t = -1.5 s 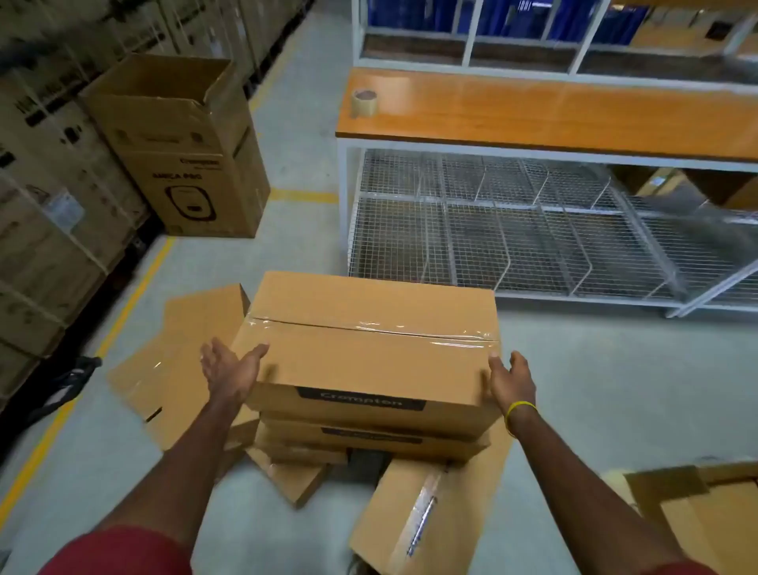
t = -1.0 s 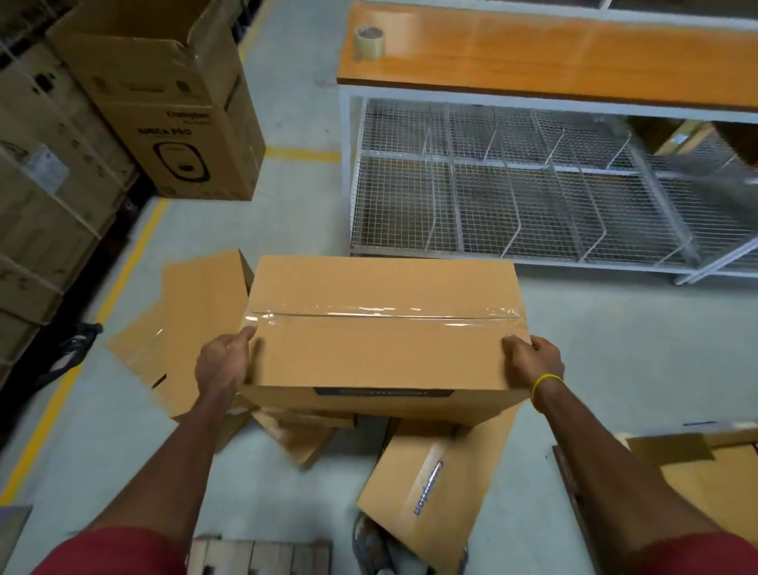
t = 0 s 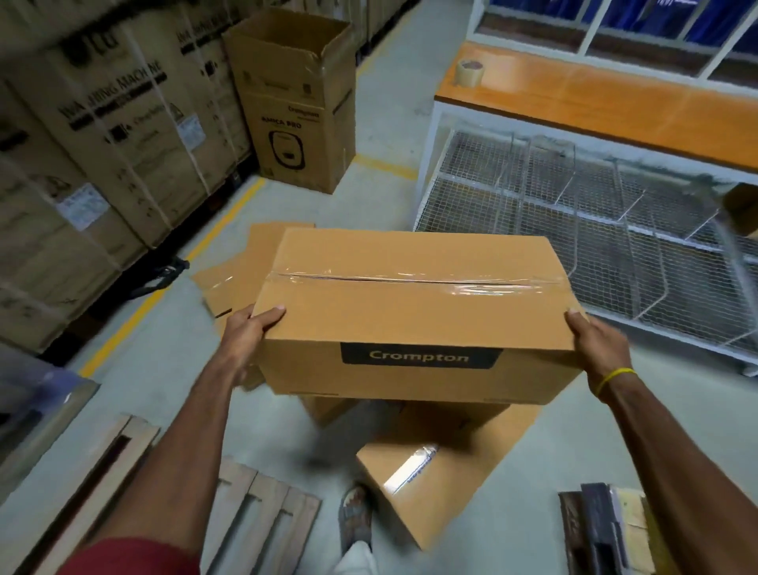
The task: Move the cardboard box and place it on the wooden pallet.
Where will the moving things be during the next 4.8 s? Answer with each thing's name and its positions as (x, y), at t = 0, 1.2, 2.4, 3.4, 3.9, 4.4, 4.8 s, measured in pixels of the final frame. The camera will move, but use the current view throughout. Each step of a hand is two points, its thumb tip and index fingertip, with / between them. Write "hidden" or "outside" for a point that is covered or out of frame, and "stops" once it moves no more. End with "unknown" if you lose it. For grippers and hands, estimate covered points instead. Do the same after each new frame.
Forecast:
brown Crompton box with clear tape: (417, 311) hidden outside outside outside outside outside
right hand: (568, 309)/(564, 315) outside outside outside outside outside outside

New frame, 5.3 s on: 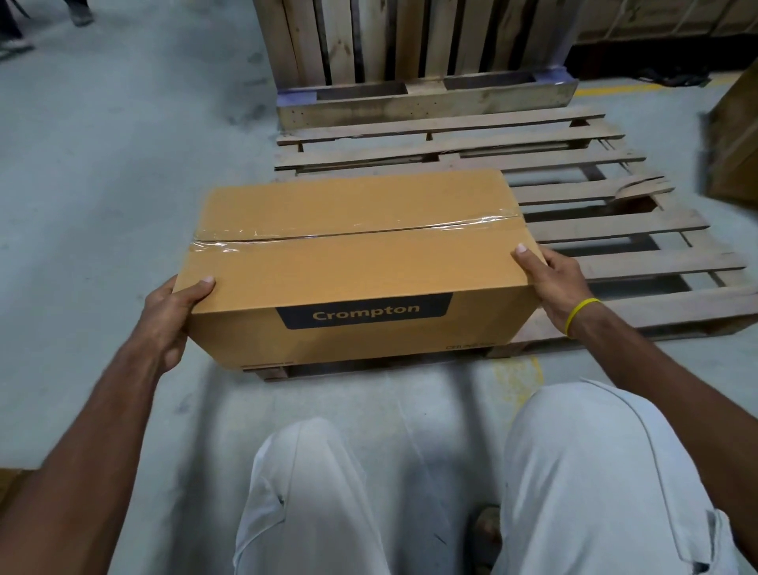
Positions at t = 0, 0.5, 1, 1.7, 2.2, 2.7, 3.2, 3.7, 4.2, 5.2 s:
brown Crompton box with clear tape: (359, 267) (365, 267) (330, 264) stops
left hand: (212, 278)/(211, 269) (213, 278)/(210, 272) (260, 175)/(209, 164) unknown
right hand: (518, 244)/(514, 245) (520, 241)/(516, 243) (672, 155)/(652, 197) unknown

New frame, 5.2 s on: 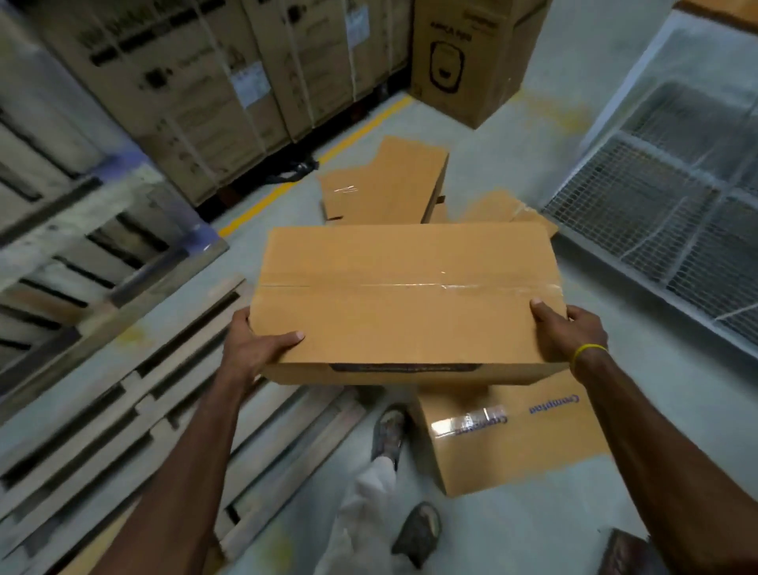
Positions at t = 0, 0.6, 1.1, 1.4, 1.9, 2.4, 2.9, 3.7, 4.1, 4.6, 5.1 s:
brown Crompton box with clear tape: (406, 299) (262, 430) (202, 481) (232, 459) (264, 445) (276, 447) stops
left hand: (305, 334)/(259, 311) outside outside outside (193, 568)/(163, 560) (206, 564)/(168, 564) (209, 560)/(170, 564) (204, 563)/(167, 560) (207, 568)/(166, 558) outside/(173, 561) (207, 574)/(167, 558)
right hand: (535, 297)/(544, 315) (352, 382)/(381, 380) (252, 451)/(291, 443) (269, 424)/(298, 420) (288, 415)/(320, 409) (318, 406)/(327, 401) (306, 412)/(314, 413) (296, 419)/(302, 415) (302, 416)/(318, 408) (310, 416)/(312, 417) (309, 412)/(325, 403)

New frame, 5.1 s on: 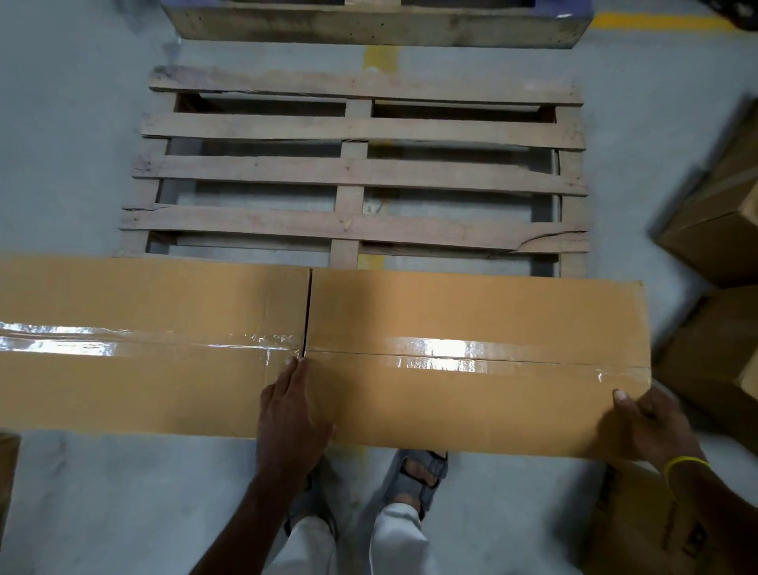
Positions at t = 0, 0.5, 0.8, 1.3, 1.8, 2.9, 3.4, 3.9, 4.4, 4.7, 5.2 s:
brown Crompton box with clear tape: (476, 362) (467, 349) stops
left hand: (337, 442)/(305, 368) (312, 430)/(279, 365) (299, 398)/(270, 360) (327, 398)/(316, 335) unknown
right hand: (617, 388)/(629, 391) (592, 389)/(603, 414) (521, 390)/(538, 384) (517, 446)/(549, 413) unknown

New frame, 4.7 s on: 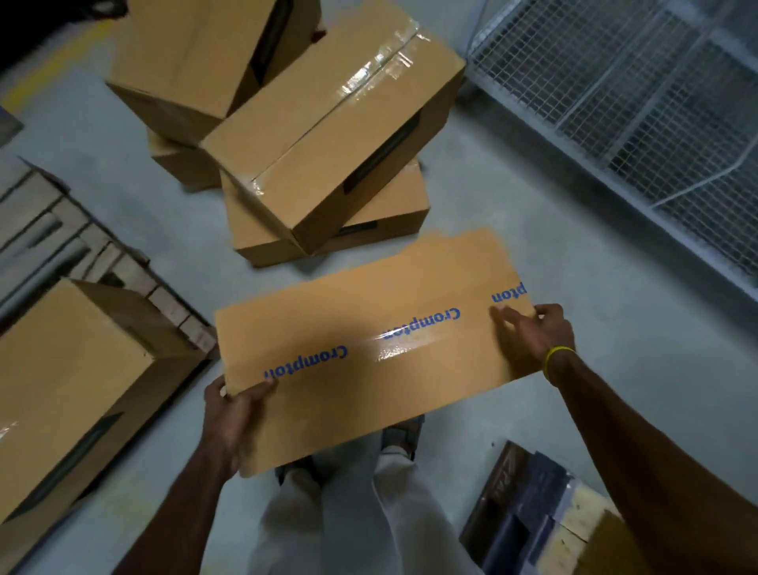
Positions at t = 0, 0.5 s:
brown box with blue-lettered Crompton tape: (379, 350) (323, 381)
left hand: (277, 375)/(242, 370) (117, 501)/(103, 475)
right hand: (497, 304)/(530, 313) (423, 310)/(466, 313)

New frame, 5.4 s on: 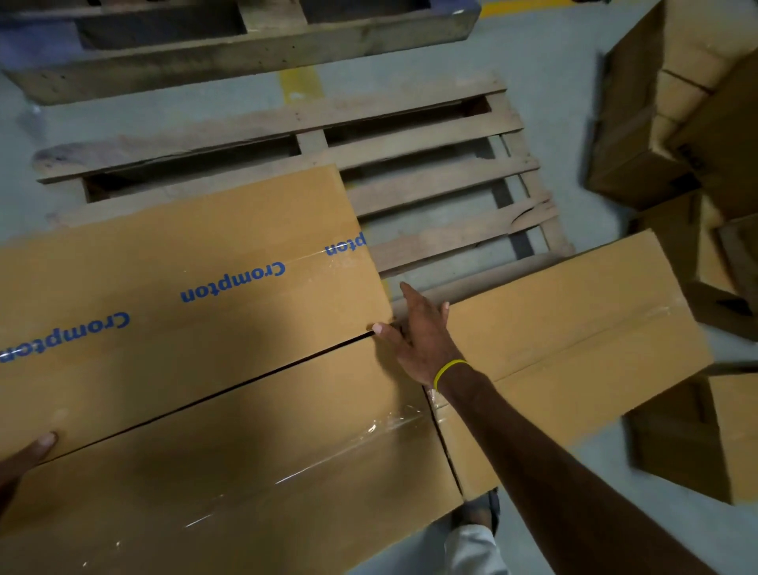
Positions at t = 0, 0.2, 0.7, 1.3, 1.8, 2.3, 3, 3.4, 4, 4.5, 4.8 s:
brown Crompton box with clear tape: (563, 356) (563, 356) (563, 356) (577, 326) (589, 322) (590, 320) (579, 331) (578, 332) (583, 335) (584, 335) (588, 338)
right hand: (378, 325)/(405, 286) (487, 348)/(517, 316) unknown

